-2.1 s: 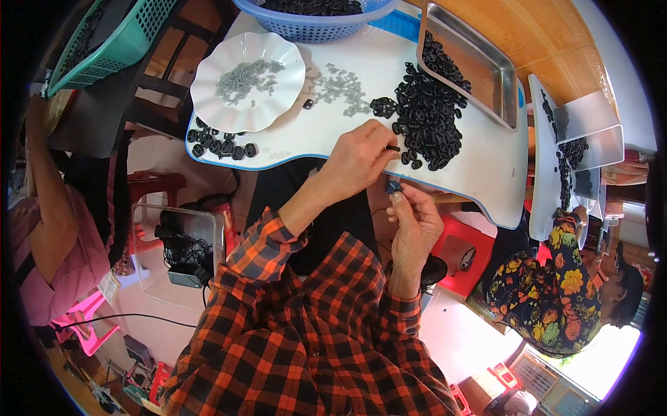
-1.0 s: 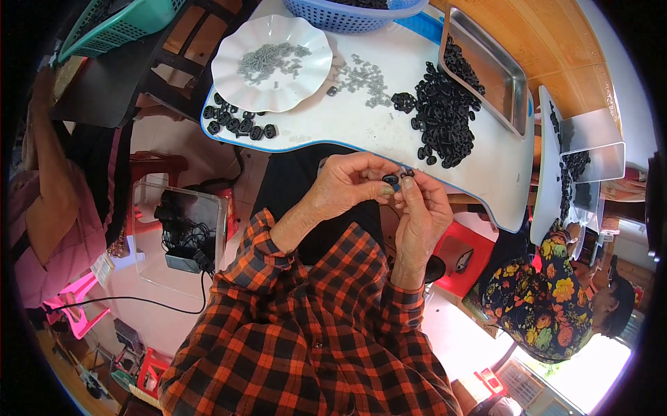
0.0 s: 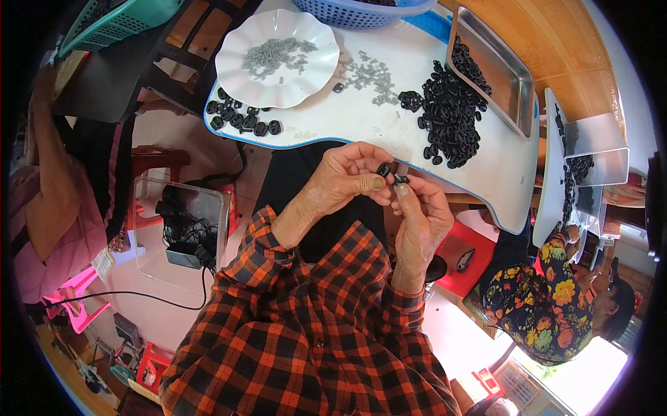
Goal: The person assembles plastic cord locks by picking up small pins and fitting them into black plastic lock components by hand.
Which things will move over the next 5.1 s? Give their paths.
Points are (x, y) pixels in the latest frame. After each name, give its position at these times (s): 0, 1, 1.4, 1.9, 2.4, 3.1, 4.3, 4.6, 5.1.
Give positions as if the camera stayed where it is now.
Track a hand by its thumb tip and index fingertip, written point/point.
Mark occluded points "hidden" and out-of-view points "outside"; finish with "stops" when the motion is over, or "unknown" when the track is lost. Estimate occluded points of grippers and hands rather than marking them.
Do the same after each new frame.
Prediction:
black oval cord lock housing: (384, 170) (385, 175) (385, 178) (384, 181) (382, 180) (380, 185) (378, 141) (377, 13) hidden
left hand: (380, 181)/(390, 160) (383, 187)/(390, 166) (384, 191)/(390, 170) (385, 195)/(391, 176) (382, 194)/(388, 174) (379, 196)/(385, 180) (380, 153)/(385, 133) (388, 27)/(378, 8) (390, 107)/(394, 103)
right hand: (406, 186)/(410, 179) (396, 187)/(400, 180) (395, 187)/(398, 182) (395, 187)/(395, 182) (393, 186)/(389, 181) (386, 189)/(388, 188) (386, 184)/(380, 182) stops

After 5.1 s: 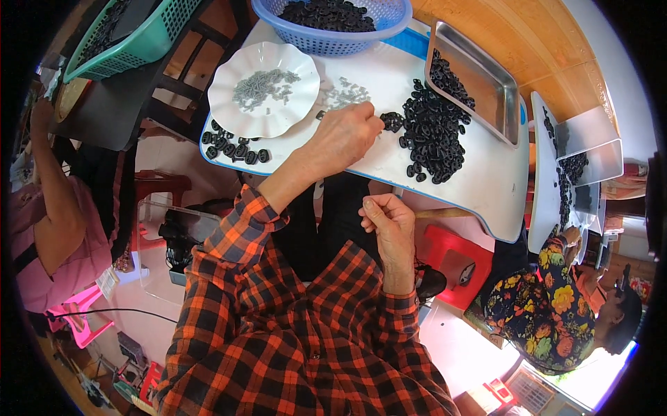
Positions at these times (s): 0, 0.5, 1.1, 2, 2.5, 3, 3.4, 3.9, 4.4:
left hand: (368, 129)/(371, 125) (366, 143)/(368, 138) (383, 198)/(382, 196) (362, 182)/(365, 181) (359, 184)/(364, 177) (350, 178)/(358, 176) (350, 179)/(358, 177) (350, 177)/(358, 177) (343, 171)/(354, 174)
right hand: (368, 201)/(365, 201) (370, 200)/(366, 201) (395, 194)/(392, 188) (397, 139)/(395, 123) (398, 161)/(399, 155) (380, 160)/(383, 154) (379, 165)/(381, 160) (380, 161)/(386, 155) (377, 171)/(380, 166)

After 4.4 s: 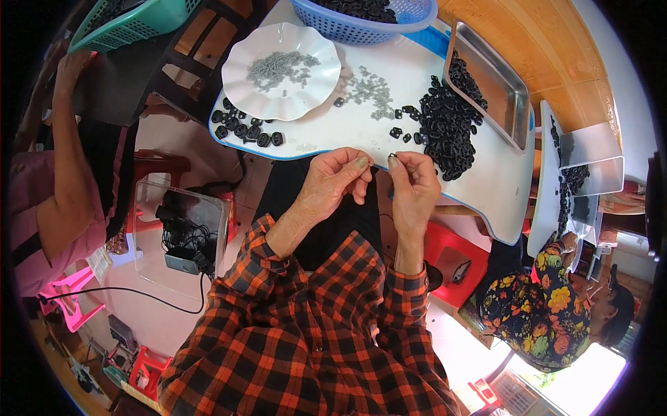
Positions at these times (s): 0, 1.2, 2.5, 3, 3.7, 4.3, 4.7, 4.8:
small black cord lock insert: (393, 156) (378, 170) (379, 172) (380, 175) (384, 173) (381, 179) (379, 174) (379, 173)
left hand: (362, 160)/(371, 163) (363, 162)/(373, 167) (364, 166)/(373, 170) (365, 167)/(374, 174) stops
right hand: (394, 163)/(397, 158) (384, 176)/(382, 171) (383, 181)/(383, 174) (382, 182)/(387, 177) (386, 183)/(389, 178) (383, 186)/(388, 182) (378, 182)/(384, 180) (378, 180)/(384, 178)

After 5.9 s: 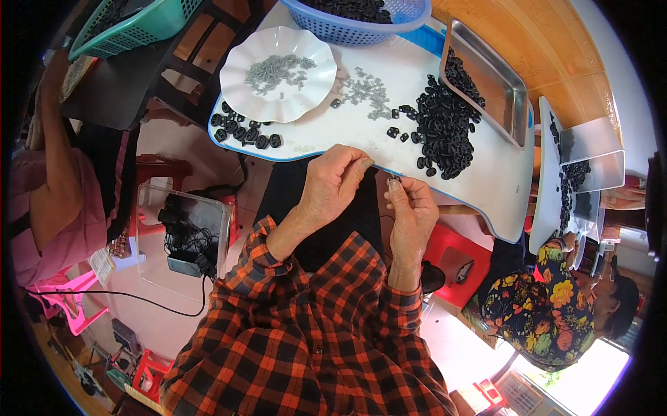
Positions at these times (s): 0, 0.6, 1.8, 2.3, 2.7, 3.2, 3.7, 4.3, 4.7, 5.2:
small black cord lock insert: (395, 179) (396, 184) (399, 187) (400, 188) (403, 189) (415, 190) (415, 189) (409, 187) stops
black oval cord lock housing: hidden hidden hidden hidden hidden (418, 144) (403, 182) (394, 185) (390, 187) (393, 191)
small metal spring pin: (392, 175) (392, 180) (396, 183) (396, 182) (400, 183) (414, 185) hidden hidden hidden hidden
left hand: (368, 165)/(366, 162) (364, 126)/(361, 118) (383, 136)/(392, 127) (385, 132)/(388, 125) (414, 145)/(413, 131) (417, 152)/(416, 139) (398, 188)/(407, 174) (392, 196)/(401, 178) (389, 192)/(394, 180) (388, 196)/(396, 182)
right hand: (394, 183)/(398, 181) (397, 188)/(406, 182) (401, 189)/(408, 184) (402, 191)/(408, 185) (405, 191)/(412, 187) (416, 195)/(424, 190) (419, 195)/(425, 190) (414, 194)/(420, 188) (406, 193)/(414, 187) (407, 193)/(414, 189)

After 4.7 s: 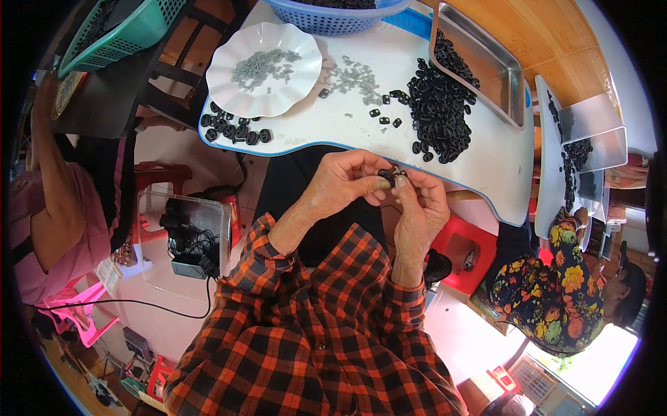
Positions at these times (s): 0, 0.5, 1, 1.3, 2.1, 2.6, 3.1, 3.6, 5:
small black cord lock insert: (400, 173) (402, 174) (403, 178) (395, 182) stops
black oval cord lock housing: (386, 175) (390, 179) (383, 175) (380, 171) (379, 173) (375, 170) (376, 170) (376, 172) (370, 166)
left hand: (385, 180)/(390, 168) (384, 184)/(392, 170) (383, 186)/(390, 165) (378, 179)/(389, 159) (379, 184)/(386, 163) (374, 180)/(382, 162) (373, 181)/(382, 163) (376, 184)/(384, 163) (357, 167)/(379, 159)
right hand: (403, 180)/(411, 174) (404, 180)/(411, 175) (406, 185)/(414, 178) (398, 190)/(405, 180) (392, 190)/(398, 182) stops

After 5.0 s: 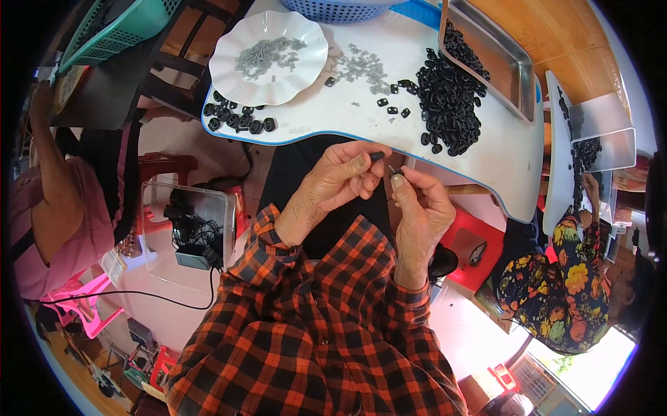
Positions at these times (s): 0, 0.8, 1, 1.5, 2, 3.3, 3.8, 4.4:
small black cord lock insert: (398, 173) (397, 163) (402, 163) (404, 161) (406, 159) (401, 164) stops
black oval cord lock housing: (376, 156) (389, 155) (391, 158) (391, 160) (393, 160) (384, 160) stops
left hand: (363, 157)/(386, 150) (385, 153)/(393, 149) (386, 154)/(395, 149) (388, 168)/(391, 153) (385, 170)/(393, 154) (381, 170)/(389, 148) (380, 168)/(390, 148) (373, 159)/(384, 146)
right hand: (398, 180)/(404, 173) (401, 169)/(402, 166) (405, 169)/(406, 164) unknown

